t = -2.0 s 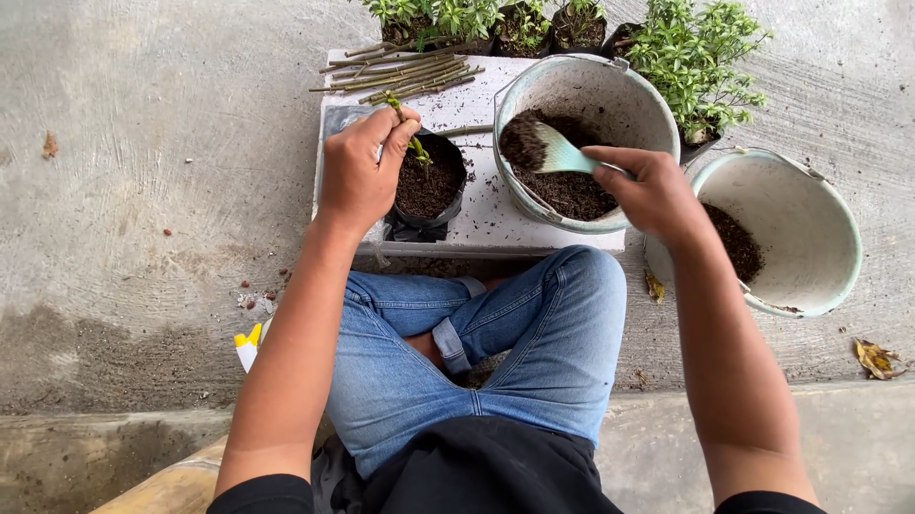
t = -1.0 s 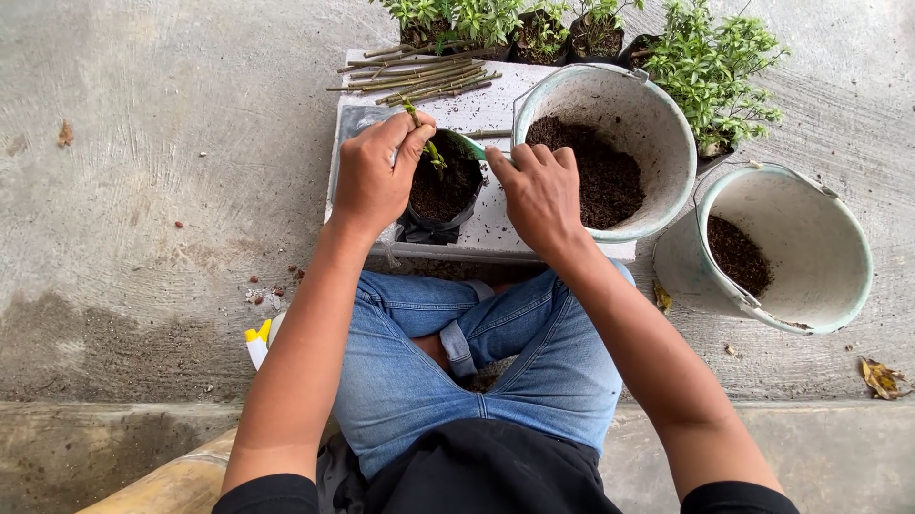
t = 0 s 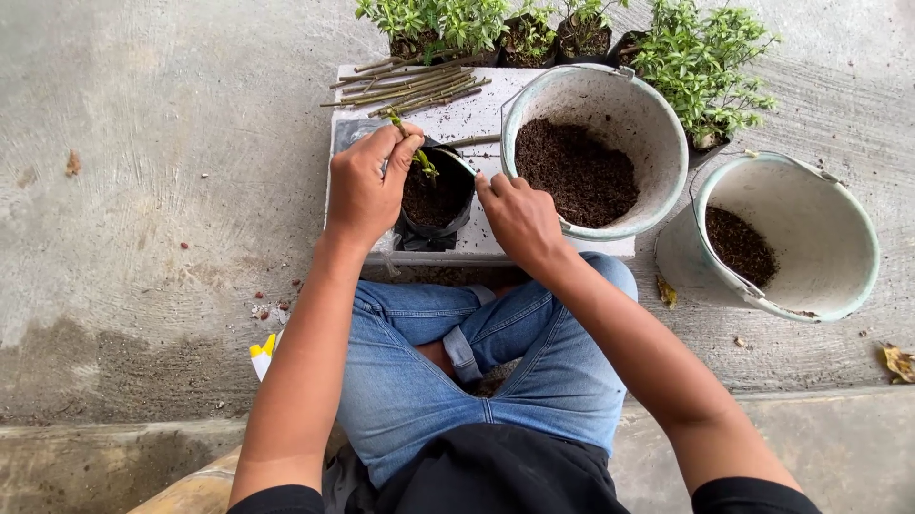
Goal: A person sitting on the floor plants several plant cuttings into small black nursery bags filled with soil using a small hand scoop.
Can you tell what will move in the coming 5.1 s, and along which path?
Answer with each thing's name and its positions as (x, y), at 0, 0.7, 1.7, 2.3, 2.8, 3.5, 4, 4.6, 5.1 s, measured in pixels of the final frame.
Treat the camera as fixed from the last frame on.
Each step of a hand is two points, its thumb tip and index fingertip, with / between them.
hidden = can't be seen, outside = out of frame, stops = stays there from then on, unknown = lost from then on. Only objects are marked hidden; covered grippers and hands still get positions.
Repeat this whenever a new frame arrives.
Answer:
light green plastic scoop: (465, 164) (462, 174) (482, 162) (454, 188) (455, 196) (454, 197) (470, 145) (450, 163) (444, 152)
right hand: (498, 196)/(478, 176) (493, 205)/(475, 184) (534, 182)/(512, 173) (506, 187)/(485, 185) (507, 187)/(490, 190) (504, 181)/(489, 187) (538, 136)/(506, 131) (478, 155)/(465, 154) (494, 141)/(475, 150)

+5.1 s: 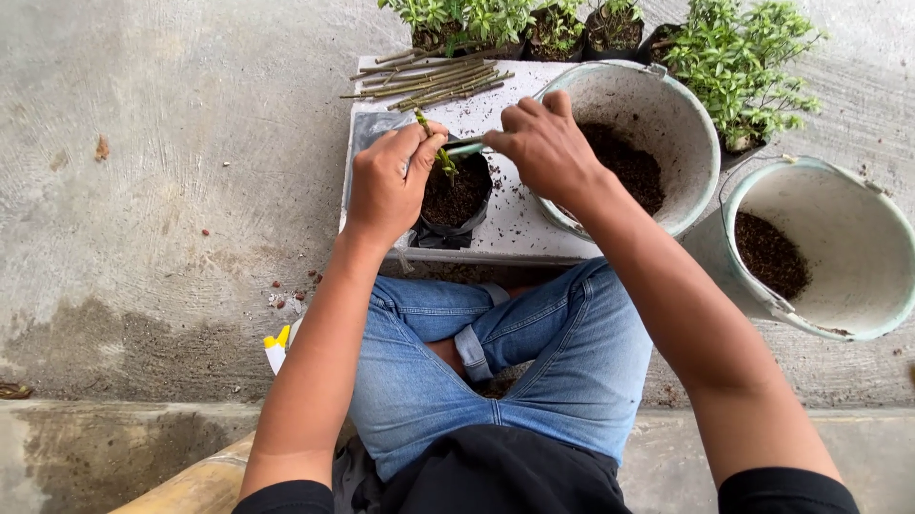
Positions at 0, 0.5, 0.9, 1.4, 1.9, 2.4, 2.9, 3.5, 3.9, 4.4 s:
light green plastic scoop: (463, 148) (461, 155) (467, 155) (467, 151) (474, 152) (486, 164) (470, 219) (457, 193) (454, 200) (460, 196)
right hand: (515, 139)/(495, 147) (511, 151)/(492, 154) (523, 159)/(502, 159) (513, 167)/(495, 157) (522, 178)/(498, 156) (527, 199)/(509, 174) (517, 269)/(505, 232) (494, 253)/(475, 211) (488, 251)/(468, 215) (493, 249)/(475, 212)

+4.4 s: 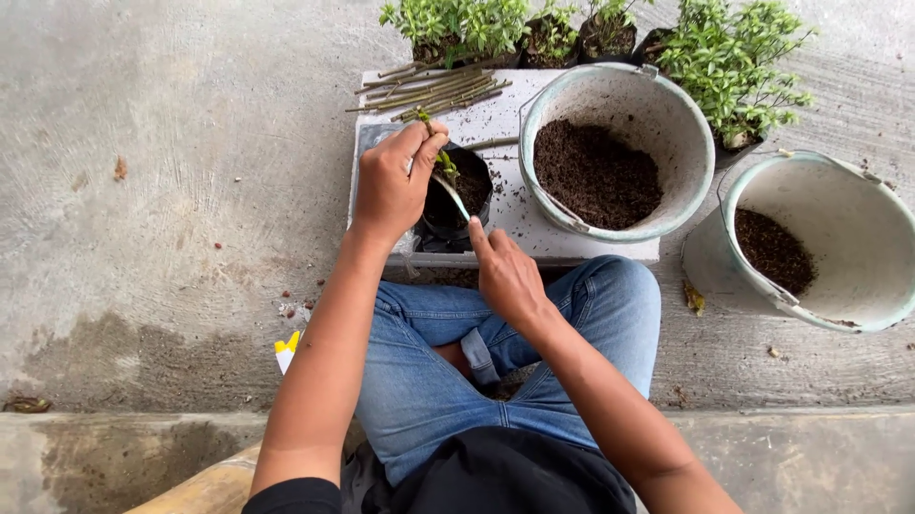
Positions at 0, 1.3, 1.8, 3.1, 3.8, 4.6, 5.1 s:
light green plastic scoop: (457, 201) (452, 215) (458, 205) (486, 183) (480, 180) (484, 180) (469, 184)
right hand: (491, 253)/(473, 217) (492, 253)/(471, 226) (498, 247)/(477, 215) (510, 241)/(503, 195) (508, 224)/(494, 191) (512, 222)/(496, 189) (503, 224)/(483, 195)

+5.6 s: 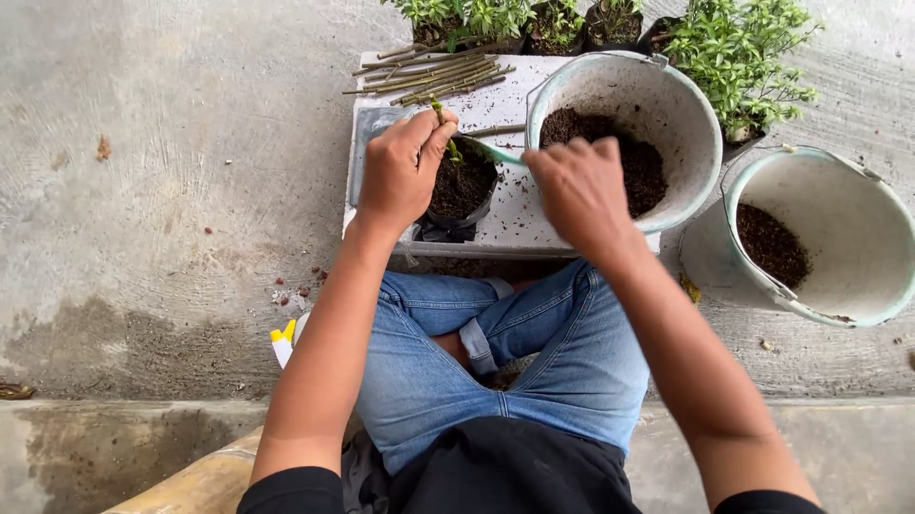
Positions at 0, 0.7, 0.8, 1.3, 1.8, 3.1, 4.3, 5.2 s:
light green plastic scoop: (499, 154) (474, 135) (474, 144) (474, 142) (468, 142) (663, 121) (642, 159) (611, 174)
right hand: (558, 167)/(528, 160) (505, 127)/(497, 124) (509, 139)/(500, 132) (504, 133)/(491, 127) (504, 143)/(492, 133) (711, 118)/(688, 108) (674, 158)/(665, 166) (640, 175)/(630, 169)

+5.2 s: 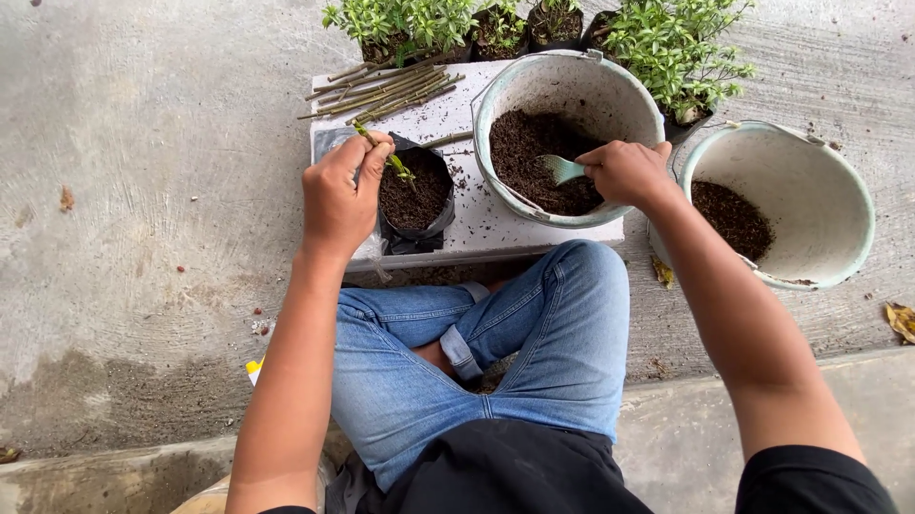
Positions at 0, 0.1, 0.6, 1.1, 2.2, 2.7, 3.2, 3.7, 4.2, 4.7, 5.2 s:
light green plastic scoop: (563, 170) (571, 177) (561, 167) (600, 158) (451, 192) (452, 186) (449, 177) (440, 187) (447, 184) (450, 173) (449, 184)
right hand: (590, 168)/(581, 163) (596, 174)/(589, 169) (580, 169)/(572, 162) (632, 177)/(622, 158) (476, 231)/(466, 197) (479, 230)/(466, 197) (482, 224)/(464, 189) (475, 231)/(455, 196) (478, 230)/(460, 196) (487, 223)/(465, 184) (481, 232)/(464, 195)

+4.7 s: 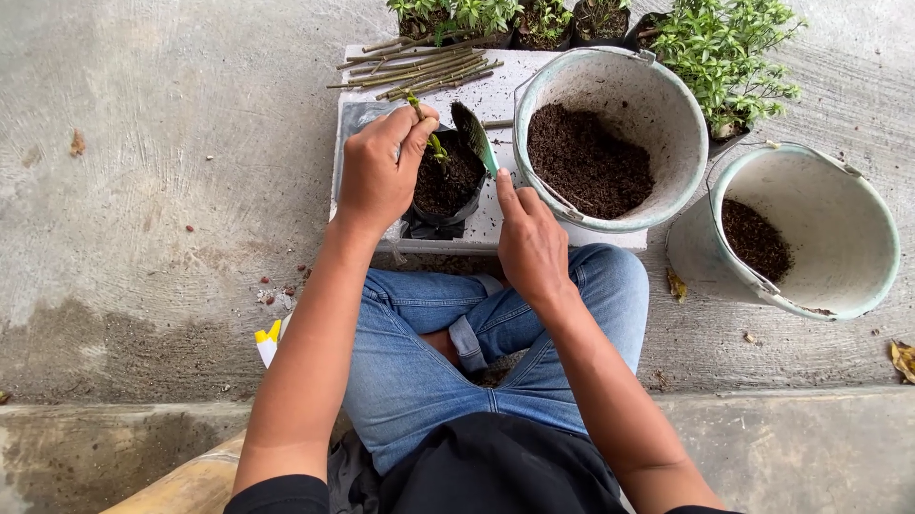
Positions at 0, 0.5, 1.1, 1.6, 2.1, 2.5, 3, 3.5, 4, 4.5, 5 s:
light green plastic scoop: (486, 156) (481, 167) (467, 184) (497, 163) (468, 170) (470, 175) (468, 182) (467, 172) (461, 184) (460, 198) (459, 206)
right hand: (518, 211)/(501, 168) (508, 220)/(496, 180) (488, 244)/(480, 201) (551, 188)/(520, 165) (523, 160)/(506, 169) (520, 161)/(508, 170) (519, 159)/(508, 169) (521, 153)/(507, 158) (514, 203)/(501, 190) (504, 225)/(488, 205) (492, 239)/(478, 217)

